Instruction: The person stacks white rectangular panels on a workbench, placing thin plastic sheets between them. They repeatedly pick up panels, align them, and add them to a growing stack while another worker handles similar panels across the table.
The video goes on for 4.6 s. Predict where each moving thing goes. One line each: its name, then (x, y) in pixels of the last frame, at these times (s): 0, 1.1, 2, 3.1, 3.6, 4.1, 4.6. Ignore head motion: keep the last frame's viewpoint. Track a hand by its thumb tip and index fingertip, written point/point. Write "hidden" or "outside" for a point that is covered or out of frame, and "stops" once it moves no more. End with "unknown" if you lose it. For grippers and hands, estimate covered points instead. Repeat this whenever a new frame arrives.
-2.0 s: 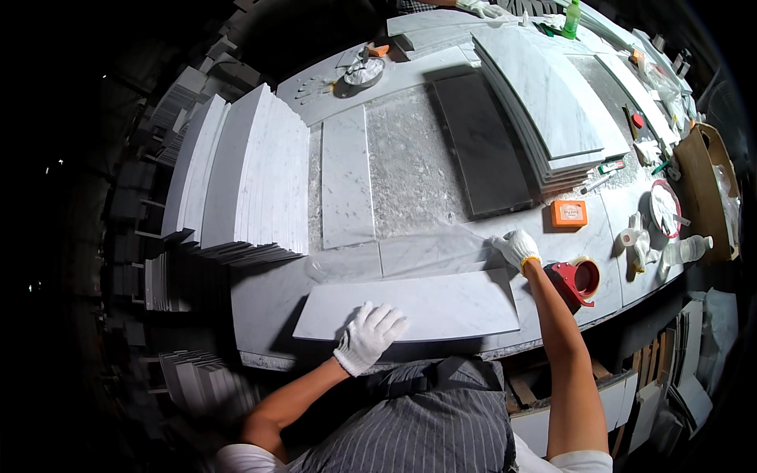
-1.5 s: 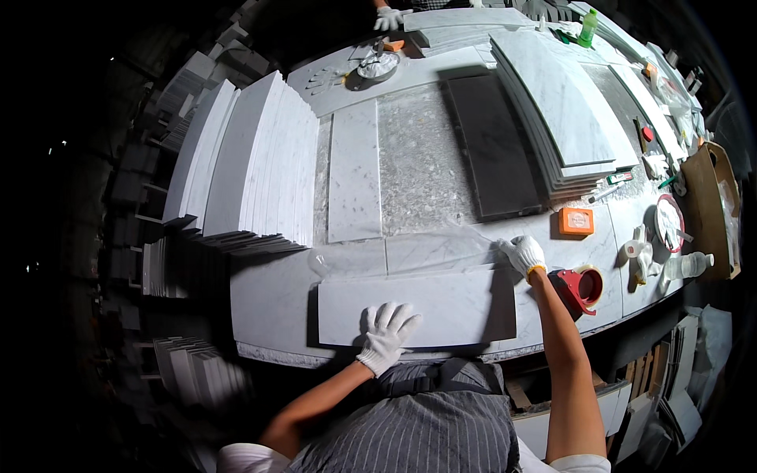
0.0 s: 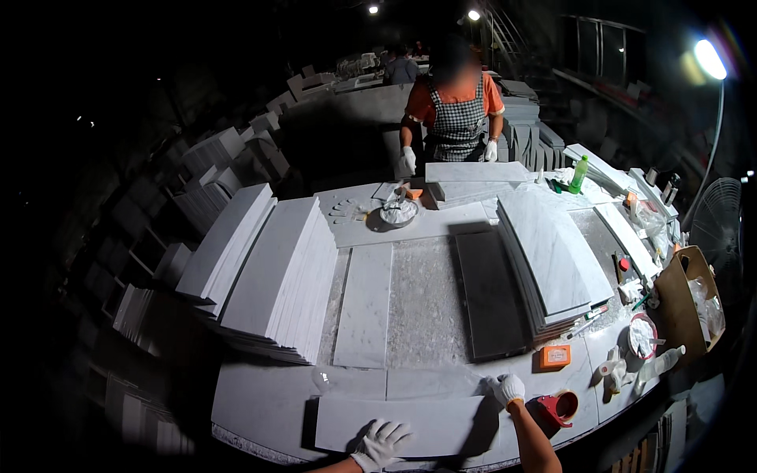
left hand: (406, 451)/(412, 431) (412, 449)/(416, 431) (374, 347)/(353, 331) (349, 336)/(332, 337) (345, 335)/(331, 338) (344, 328)/(330, 335) (383, 334)/(345, 318)

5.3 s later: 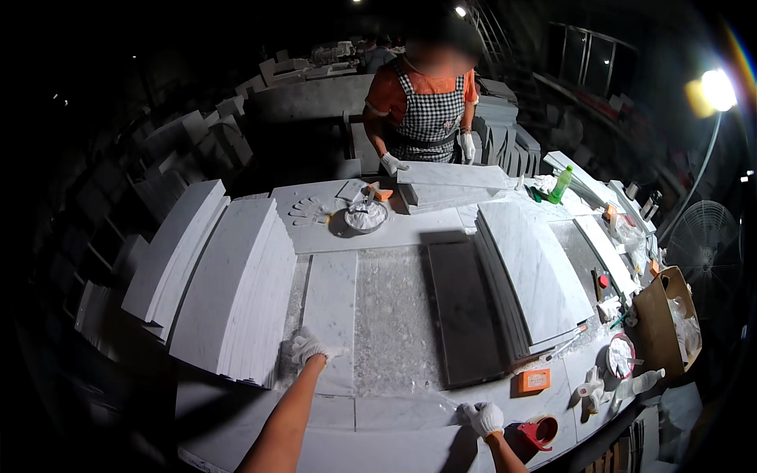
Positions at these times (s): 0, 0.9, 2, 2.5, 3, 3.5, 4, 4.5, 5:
white marble panel with dark flecks: (330, 319) (331, 319) (335, 311) (344, 309) (343, 310) (347, 309) (381, 328) (405, 470) outside
left hand: (346, 354)/(304, 335) (336, 356)/(304, 333) (325, 328)/(317, 328) (345, 320)/(329, 317) (342, 313)/(326, 314) (342, 310)/(329, 311) (349, 356)/(344, 354) outside (301, 450)/(298, 450)
right hand: (465, 406)/(469, 416) (370, 378)/(379, 365) (353, 386)/(360, 371) (417, 434)/(414, 417) (427, 435)/(433, 419) (440, 423)/(445, 415) (448, 420)/(452, 412) outside/(457, 462) outside

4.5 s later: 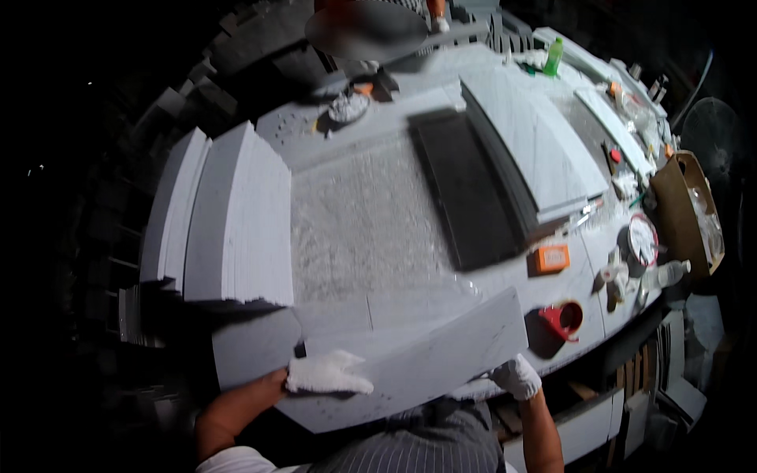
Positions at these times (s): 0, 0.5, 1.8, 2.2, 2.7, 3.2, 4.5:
white marble panel with dark flecks: (414, 367) (412, 384) (401, 360) stops
left hand: (370, 387)/(369, 384) (323, 363)/(323, 363) (325, 355)/(304, 341) (324, 357)/(305, 344) (322, 356)/(307, 345) (320, 356)/(305, 346) (316, 350)/(304, 342)
right hand: (486, 370)/(479, 356) (497, 393)/(496, 397) (488, 359)/(475, 365) (523, 334)/(519, 333) (498, 346)/(513, 332) (490, 354)/(512, 338) (478, 300)/(480, 284)

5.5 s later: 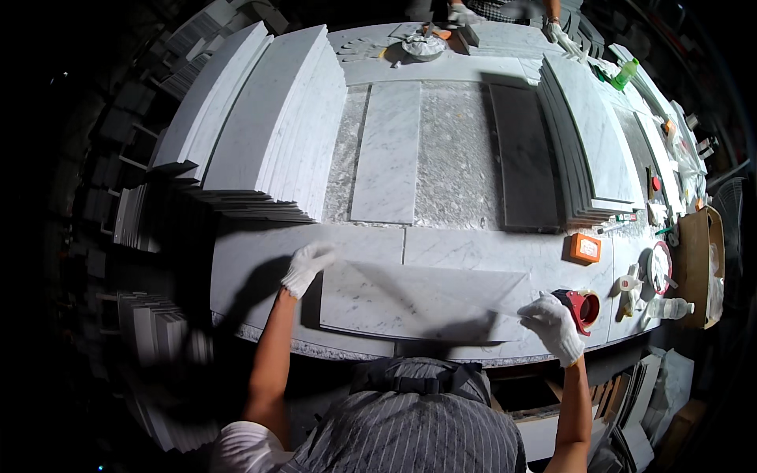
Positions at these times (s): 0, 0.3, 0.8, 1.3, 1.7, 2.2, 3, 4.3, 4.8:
left hand: (334, 259)/(331, 244) (311, 301)/(313, 303) (429, 312)/(439, 294) (477, 347)/(486, 338) (477, 359)/(489, 356) (487, 348)/(500, 342) (365, 273)/(356, 251) (368, 321)/(374, 301) (367, 323)/(373, 301)
right hand: (523, 324)/(523, 312) (511, 339)/(505, 337) (511, 344)/(504, 339) (488, 340)/(492, 316) (510, 285)/(523, 266) (540, 303)/(546, 288) (516, 303)/(532, 286) stops

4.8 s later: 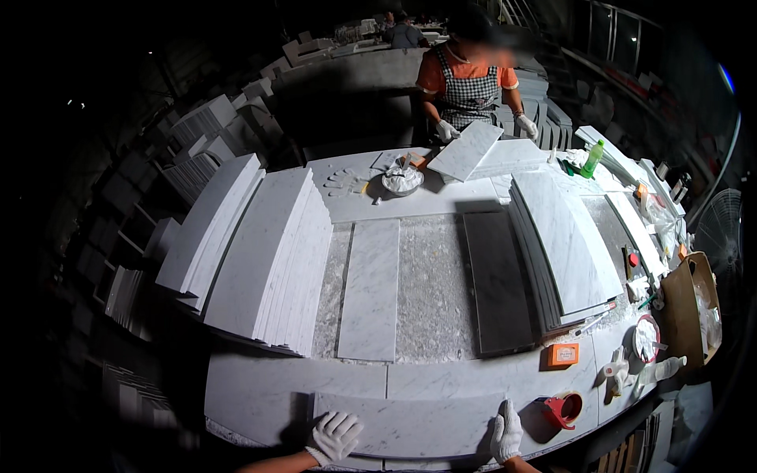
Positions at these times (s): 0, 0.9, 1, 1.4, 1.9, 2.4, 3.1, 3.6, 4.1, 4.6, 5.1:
left hand: (356, 443)/(361, 426) (358, 440)/(363, 423) (358, 439)/(363, 423) (366, 409)/(369, 398) (259, 306)/(248, 281) (276, 221)/(263, 206) (300, 187)/(298, 174) (269, 243)/(260, 228) (394, 431)/(401, 408) (429, 456)/(431, 440) (332, 350)/(334, 335)

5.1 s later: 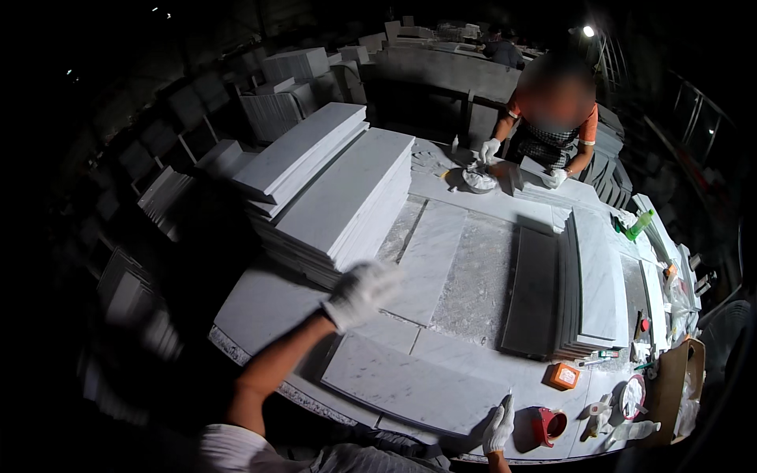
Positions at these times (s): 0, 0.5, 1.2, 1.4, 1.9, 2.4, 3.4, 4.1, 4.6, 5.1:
plain white marble panel: (348, 187) (348, 187) (348, 187) (348, 187) (348, 187) (350, 184) (378, 219) (414, 398) (422, 394) (415, 391)
left hand: (395, 289)/(400, 277) (338, 194)/(321, 188) (346, 196)/(327, 188) (392, 226)/(380, 202) (371, 198)/(354, 175) (363, 199)/(360, 183) (345, 207)/(342, 210) (396, 374)/(396, 373) (412, 368)/(405, 369) (362, 341)/(357, 317)

